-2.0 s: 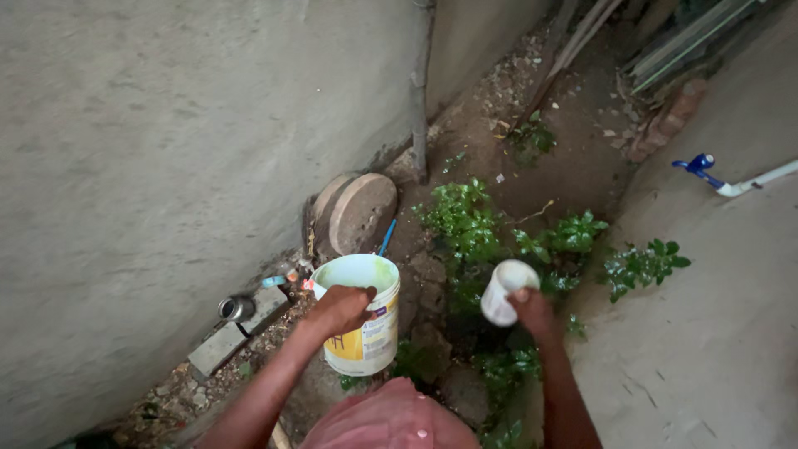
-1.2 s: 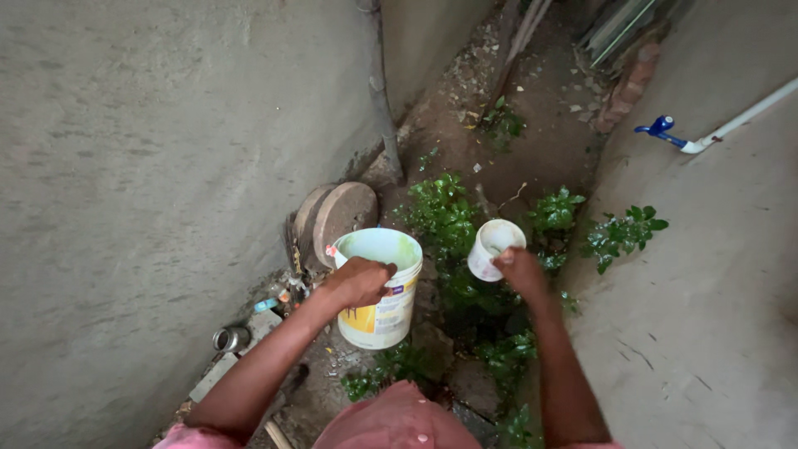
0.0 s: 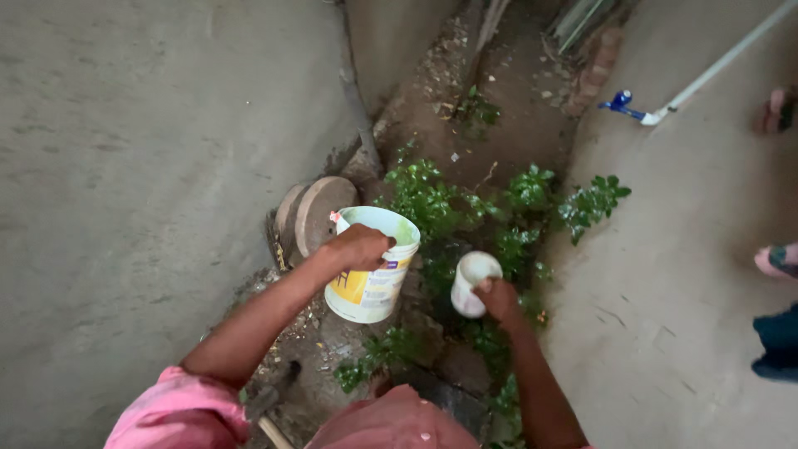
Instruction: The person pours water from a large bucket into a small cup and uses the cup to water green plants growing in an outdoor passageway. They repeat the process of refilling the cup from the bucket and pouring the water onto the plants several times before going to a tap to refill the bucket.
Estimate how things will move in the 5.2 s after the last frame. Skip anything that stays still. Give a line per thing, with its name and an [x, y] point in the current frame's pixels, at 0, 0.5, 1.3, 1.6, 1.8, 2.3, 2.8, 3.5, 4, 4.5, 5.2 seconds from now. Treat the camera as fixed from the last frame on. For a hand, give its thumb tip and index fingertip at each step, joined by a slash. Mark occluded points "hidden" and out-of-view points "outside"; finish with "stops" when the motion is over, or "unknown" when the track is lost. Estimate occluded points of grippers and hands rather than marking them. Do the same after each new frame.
white bucket with yellow label: [370, 266] [377, 256] [365, 264] [361, 274] [365, 267] [365, 261] [366, 262] [363, 258] [372, 254] [370, 250] [365, 253]
small white plastic cup: [474, 284] [490, 291] [485, 374] [488, 333] [480, 260] [472, 335] [488, 280] [483, 385] [478, 256] [482, 393] [467, 299]
left hand: [382, 265]/[387, 249] [395, 251]/[396, 241] [377, 257]/[378, 245] [374, 266]/[372, 253] [377, 262]/[378, 247] [379, 254]/[380, 244] [380, 256]/[381, 243] [377, 252]/[379, 241] [385, 246]/[388, 237] stops
right hand: [470, 289]/[480, 288] [477, 267]/[488, 266] [475, 358]/[485, 353] [470, 306]/[484, 300] [475, 241]/[487, 236] [467, 326]/[477, 328] [482, 254]/[494, 257] [465, 349]/[477, 349] [476, 258]/[488, 254] [467, 361]/[479, 361] [462, 309]/[472, 306]

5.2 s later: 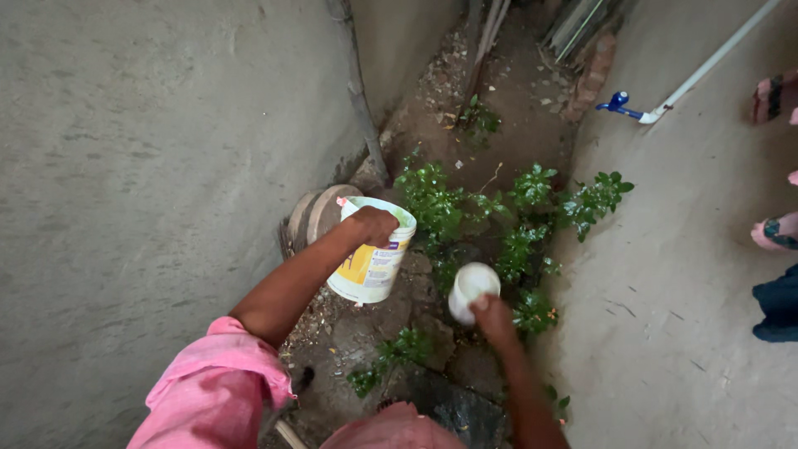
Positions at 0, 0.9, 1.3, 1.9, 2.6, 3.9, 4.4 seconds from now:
white bucket with yellow label: [370, 251] [370, 254] [369, 256] [368, 260] [364, 262] [380, 275] [403, 283]
small white plastic cup: [473, 293] [473, 273] [496, 400] [478, 292] [489, 296] [501, 336] [471, 299]
left hand: [384, 243]/[385, 235] [382, 247]/[385, 237] [381, 249]/[382, 239] [380, 255]/[383, 243] [376, 256]/[379, 245] [390, 271]/[396, 263] [425, 290]/[435, 279]
right hand: [468, 303]/[477, 300] [468, 287]/[479, 282] [477, 352]/[487, 352] [472, 304]/[481, 302] [480, 263]/[491, 263] [498, 324]/[502, 328] [463, 313]/[471, 307]

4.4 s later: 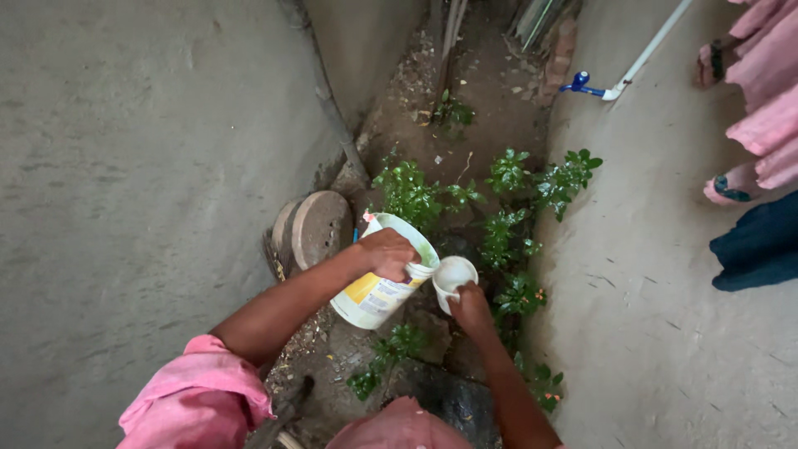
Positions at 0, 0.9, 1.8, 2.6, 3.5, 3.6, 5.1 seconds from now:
white bucket with yellow label: [382, 274] [379, 307] [381, 305] [362, 212] [312, 249] [324, 253] [368, 267]
small white plastic cup: [454, 284] [437, 277] hidden [483, 300] [499, 259] [499, 261] [524, 202]
left hand: [403, 278]/[413, 267] [441, 300]/[425, 282] [422, 231]/[413, 244] [305, 215]/[312, 215] [329, 257]/[314, 255] [333, 257]/[318, 256] [375, 266]/[364, 257]
right hand: [448, 298]/[455, 292] [417, 303]/[422, 293] [413, 300]/[418, 280] [476, 309]/[487, 305] [495, 259]/[501, 255] [494, 258]/[501, 256] [520, 200]/[534, 198]

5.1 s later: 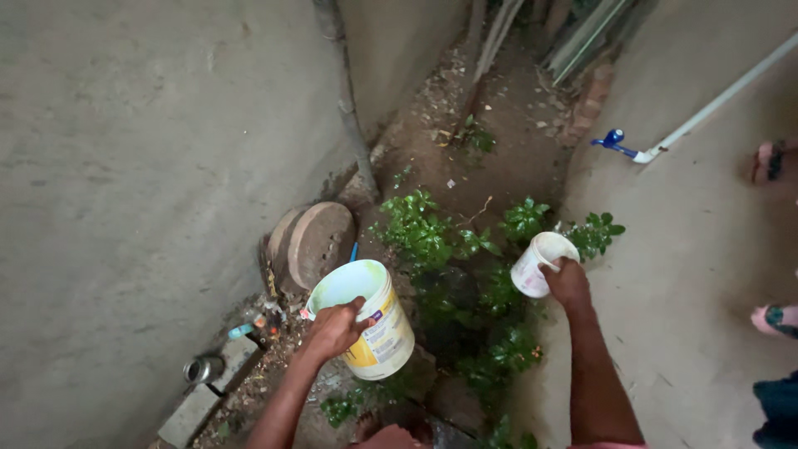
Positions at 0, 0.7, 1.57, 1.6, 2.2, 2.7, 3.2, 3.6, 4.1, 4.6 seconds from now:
white bucket with yellow label: [364, 321] [409, 327] [415, 347] [415, 346] [402, 351] [376, 347] [364, 344] stops
small white plastic cup: [541, 264] [549, 330] [528, 358] [529, 353] [501, 366] [470, 272] [472, 381] [468, 282] [468, 383] [482, 282]
left hand: [372, 322]/[361, 307] [423, 329]/[412, 315] [429, 348]/[415, 336] [429, 348]/[415, 336] [418, 351]/[403, 338] [391, 345]/[380, 327] [379, 342]/[366, 328] stops
right hand: [537, 263]/[553, 262] [549, 309]/[558, 300] [524, 336]/[531, 339] [524, 333]/[531, 337] [496, 357]/[507, 356] [468, 273]/[477, 265] [460, 365]/[474, 363] [465, 281]/[475, 275] [456, 364]/[467, 366] [474, 290]/[486, 285]

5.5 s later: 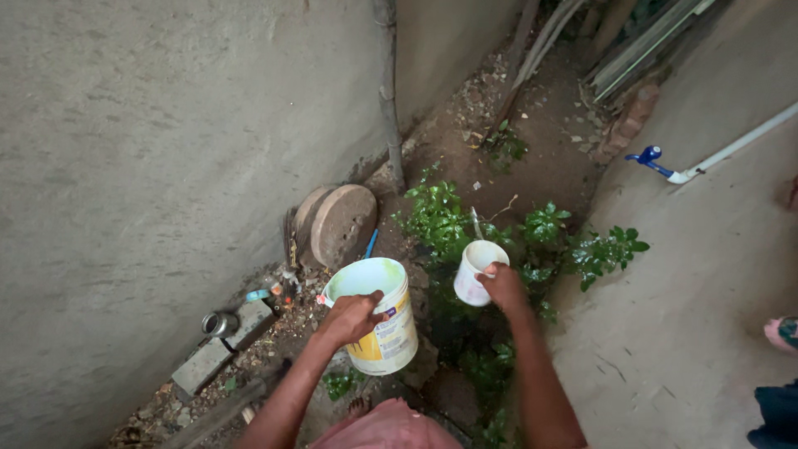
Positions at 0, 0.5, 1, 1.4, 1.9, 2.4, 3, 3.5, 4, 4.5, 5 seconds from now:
white bucket with yellow label: [373, 318] [373, 319] [367, 317] [367, 316] [364, 320] [362, 320] [365, 321] [369, 319] [371, 318] [389, 323] [397, 324]
small white plastic cup: [480, 273] [454, 377] [477, 280] [456, 350] [474, 297] [442, 354] [467, 275] [442, 387] [468, 282] [459, 396] [544, 331]
left hand: [387, 318]/[377, 304] [387, 320]/[378, 304] [382, 318]/[374, 302] [381, 316]/[373, 303] [379, 321]/[372, 303] [375, 321]/[366, 307] [378, 323]/[371, 308] [381, 321]/[375, 306] [386, 321]/[380, 305] [401, 326]/[397, 309] [408, 329]/[407, 309]
right hand: [477, 276]/[487, 272] [448, 364]/[458, 365] [477, 275]/[489, 270] [452, 342]/[465, 340] [475, 280]/[485, 279] [440, 346]/[450, 346] [465, 280]/[481, 275] [436, 362]/[447, 372] [467, 291]/[480, 291] [459, 375]/[455, 374] [537, 338]/[531, 345]

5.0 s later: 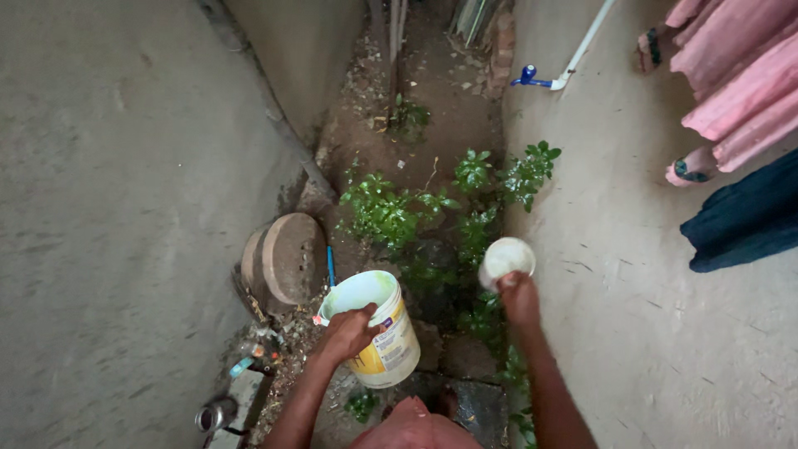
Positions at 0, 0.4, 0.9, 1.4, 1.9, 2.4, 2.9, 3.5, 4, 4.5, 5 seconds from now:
white bucket with yellow label: [372, 329] [382, 328] [380, 333] [381, 333] [378, 329] [370, 330] [350, 342] [346, 349] [342, 345] [344, 321] [354, 305]
small white plastic cup: [505, 264] [473, 355] [534, 230] [482, 358] [497, 224] [471, 342] [429, 259] [454, 344] [422, 248] [462, 308] [418, 219]
left hand: [383, 328]/[375, 311] [392, 328]/[384, 311] [392, 331]/[383, 315] [393, 332]/[384, 315] [390, 327]/[380, 311] [380, 327]/[372, 314] [361, 339]/[351, 326] [356, 345]/[346, 331] [354, 341]/[341, 330] [357, 315]/[346, 304] [367, 300]/[356, 289]
right hand: [501, 274]/[501, 282] [471, 326]/[475, 333] [528, 237]/[542, 234] [477, 336]/[483, 338] [496, 220]/[506, 220] [461, 324]/[465, 324] [426, 257]/[435, 252] [434, 323]/[445, 319] [421, 257]/[431, 254] [438, 284]/[450, 282] [416, 226]/[425, 220]

